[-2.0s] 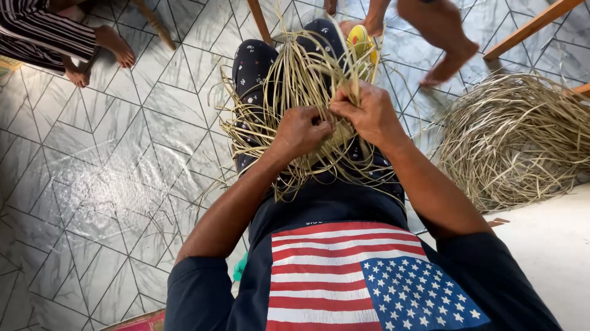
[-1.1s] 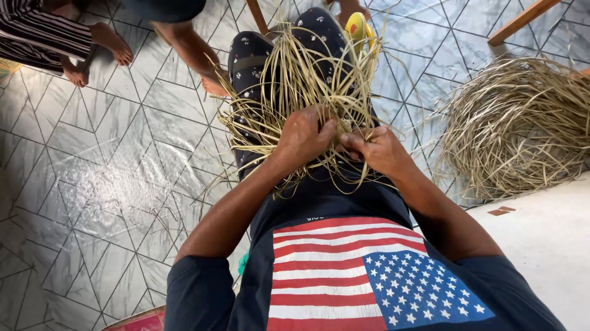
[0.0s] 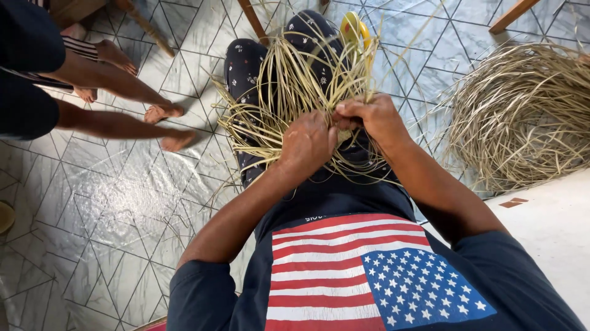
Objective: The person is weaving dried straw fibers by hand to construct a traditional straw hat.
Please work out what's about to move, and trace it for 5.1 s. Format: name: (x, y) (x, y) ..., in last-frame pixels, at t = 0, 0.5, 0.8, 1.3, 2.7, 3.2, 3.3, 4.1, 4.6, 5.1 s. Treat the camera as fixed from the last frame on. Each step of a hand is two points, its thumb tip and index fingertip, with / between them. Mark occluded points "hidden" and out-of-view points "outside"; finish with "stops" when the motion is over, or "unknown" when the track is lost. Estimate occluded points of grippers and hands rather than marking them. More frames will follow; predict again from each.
partly woven straw hat: (318, 124) (319, 128) (317, 128) (317, 136) (316, 138) (317, 129) (315, 129) (302, 123) (295, 129) (297, 128)
left hand: (333, 124)/(326, 127) (332, 125)/(325, 128) (339, 119)/(325, 134) (330, 122)/(328, 129) (326, 130)/(325, 131) (329, 122)/(326, 129) (326, 112)/(320, 120) (328, 113)/(327, 102) (333, 106)/(332, 101) (285, 2)/outside
right hand: (341, 108)/(338, 114) (341, 121)/(344, 122) (334, 117)/(339, 120) (339, 138)/(345, 140) (340, 104)/(344, 101) (343, 116)/(350, 110) (344, 123)/(352, 119) (423, 115)/(491, 52) (316, 155)/(343, 108) (319, 147)/(334, 108)

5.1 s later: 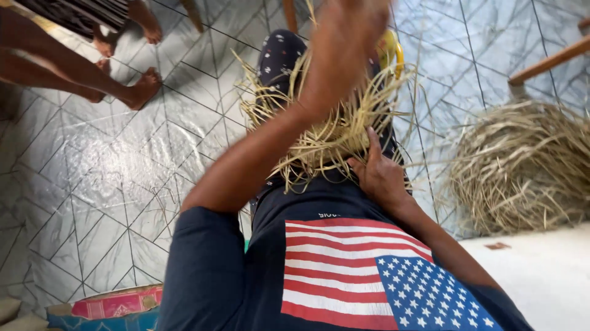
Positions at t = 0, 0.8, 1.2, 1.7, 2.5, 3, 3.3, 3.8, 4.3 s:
partly woven straw hat: (334, 136) (347, 139) (343, 139) (345, 140) (353, 156) (359, 146) (356, 142) (341, 135) (344, 101)
left hand: (383, 14)/outside (349, 145)/(339, 135) (337, 145)/(330, 143) (345, 144)/(342, 140) (365, 158)/(354, 153) (361, 147)/(356, 141) (356, 140)/(350, 137) (367, 131)/(350, 138) (365, 121)/(355, 124)
right hand: (350, 159)/(375, 126) (349, 178)/(366, 138) (368, 181)/(372, 148) (364, 136)/(359, 131) (378, 156)/(378, 164) (407, 143)/(409, 126) (374, 165)/(387, 136) (365, 167)/(377, 131) (349, 160)/(355, 136)

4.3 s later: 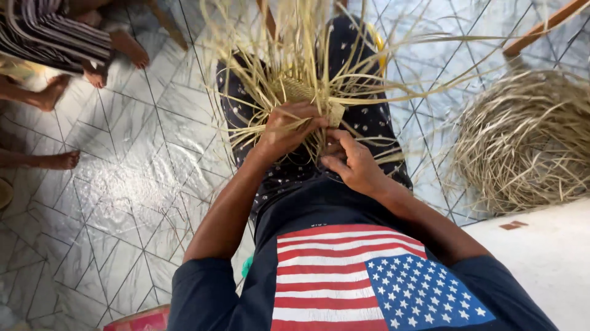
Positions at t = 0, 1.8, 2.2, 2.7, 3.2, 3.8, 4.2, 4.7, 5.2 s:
partly woven straw hat: (306, 101) (308, 116) (307, 113) (312, 116) (320, 117) (332, 121) (325, 129) (322, 131) (317, 130)
left hand: (329, 120)/(321, 124) outside/(257, 12) (214, 89)/(263, 107) (324, 115)/(313, 113) (343, 116)/(337, 126) (338, 118)/(332, 122) (338, 133)/(329, 129) (345, 136)/(331, 125) (338, 139)/(324, 136)
right hand: (324, 160)/(327, 134) (338, 145)/(348, 133) (337, 123)/(344, 107) (342, 121)/(337, 112) (351, 104)/(350, 117) (271, 258)/(254, 256) (348, 143)/(350, 131) (340, 111)/(338, 111) (334, 146)/(345, 129)

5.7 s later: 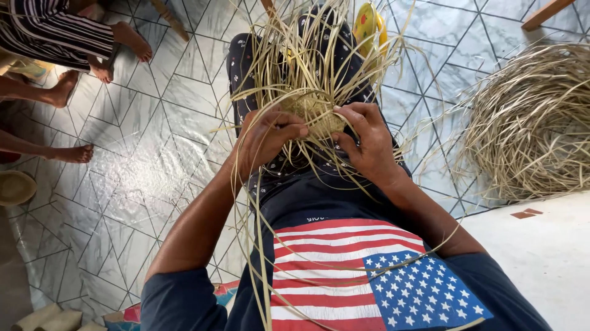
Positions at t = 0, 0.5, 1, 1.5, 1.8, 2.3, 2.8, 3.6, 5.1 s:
partly woven straw hat: (312, 114) (311, 114) (314, 115) (309, 113) (307, 108) (307, 109) (312, 111) (319, 109) (326, 106)
left hand: (307, 127)/(303, 126) (306, 133)/(303, 126) (309, 137)/(310, 130) (314, 135)/(315, 126) (310, 132)/(311, 125) (310, 131)/(309, 126) (311, 123)/(311, 120) (321, 121)/(321, 121) (321, 110)/(319, 112)
right hand: (334, 130)/(336, 104) (336, 134)/(334, 109) (299, 21)/outside (323, 116)/(325, 118) (314, 107)/(319, 107) (299, 106)/(305, 100) (311, 145)/(314, 143) (334, 131)/(344, 139) (337, 101)/(341, 99)

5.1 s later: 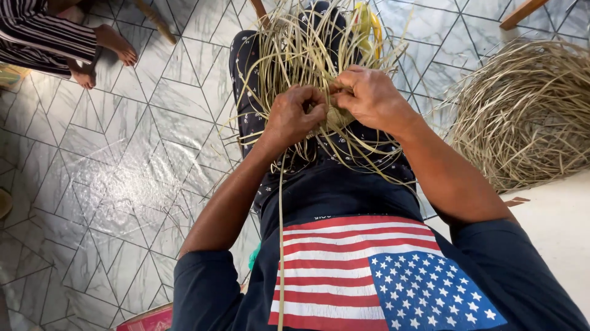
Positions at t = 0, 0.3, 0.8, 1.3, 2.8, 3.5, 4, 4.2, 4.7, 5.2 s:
left hand: (319, 110)/(318, 112) (320, 94)/(319, 94) (323, 84)/(323, 89) (331, 104)/(323, 111) (331, 112)/(325, 117) (330, 110)/(327, 119) (334, 104)/(327, 110) (341, 113)/(327, 116) (334, 110)/(327, 115) (334, 114)/(331, 117)
right hand: (335, 99)/(339, 97) (325, 81)/(335, 80) (326, 113)/(329, 114) (359, 107)/(351, 102) (333, 91)/(334, 91) (349, 120)/(348, 123) (348, 112)/(351, 121) (346, 80)/(343, 95) (344, 104)/(344, 104) (344, 123)/(352, 124)

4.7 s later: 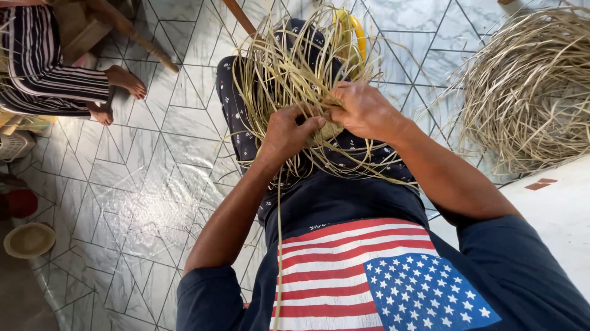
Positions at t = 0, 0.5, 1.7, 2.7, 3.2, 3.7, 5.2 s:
partly woven straw hat: (315, 118) (311, 126) (317, 122) (313, 130) (316, 127) (314, 130) (308, 131)
left hand: (322, 119)/(317, 123) (322, 123)/(321, 125) (320, 127)/(314, 129) (318, 124)/(316, 128) (326, 133)/(326, 133) (329, 136)/(320, 141) (321, 130)/(316, 132)
right hand: (332, 111)/(332, 110) (329, 132)/(337, 132) (330, 81)/(334, 85) (329, 125)/(334, 126) (340, 124)/(348, 128) (328, 115)/(329, 123) (400, 149)/(421, 127)

